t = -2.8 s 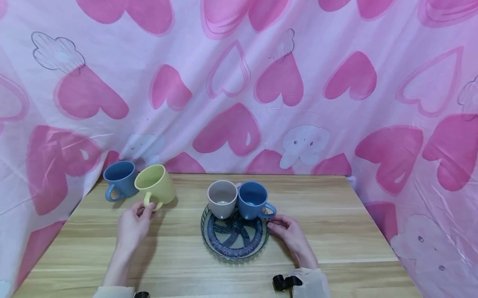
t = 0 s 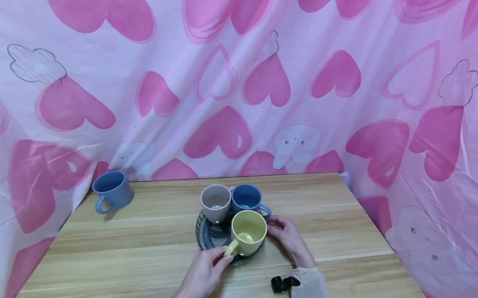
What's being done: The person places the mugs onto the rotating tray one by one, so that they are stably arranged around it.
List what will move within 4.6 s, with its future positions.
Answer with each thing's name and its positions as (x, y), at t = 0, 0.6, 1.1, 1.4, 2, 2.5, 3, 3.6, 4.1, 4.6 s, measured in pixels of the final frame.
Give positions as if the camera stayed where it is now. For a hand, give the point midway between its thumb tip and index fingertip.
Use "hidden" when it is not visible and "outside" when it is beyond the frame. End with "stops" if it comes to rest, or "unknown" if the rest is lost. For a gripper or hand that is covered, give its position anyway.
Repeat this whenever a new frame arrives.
left hand: (235, 258) (240, 263) (241, 261) (243, 260) (209, 238) (163, 224) (124, 211) (93, 205) (96, 207) (101, 209)

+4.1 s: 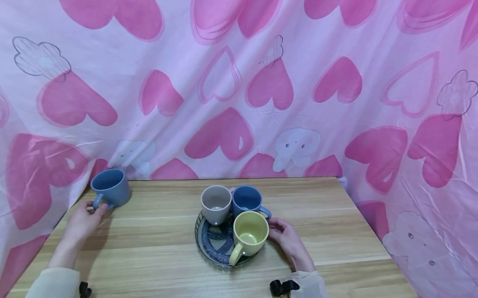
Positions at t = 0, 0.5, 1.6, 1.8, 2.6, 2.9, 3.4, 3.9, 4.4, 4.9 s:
blue mug: (111, 188) (111, 188) (114, 187) (114, 185) (142, 177) (157, 186) (180, 203) (198, 216) (213, 227) (215, 231)
left hand: (94, 205) (99, 207) (98, 201) (99, 199) (120, 193) (133, 201) (155, 215) (172, 222) (188, 224) (194, 223)

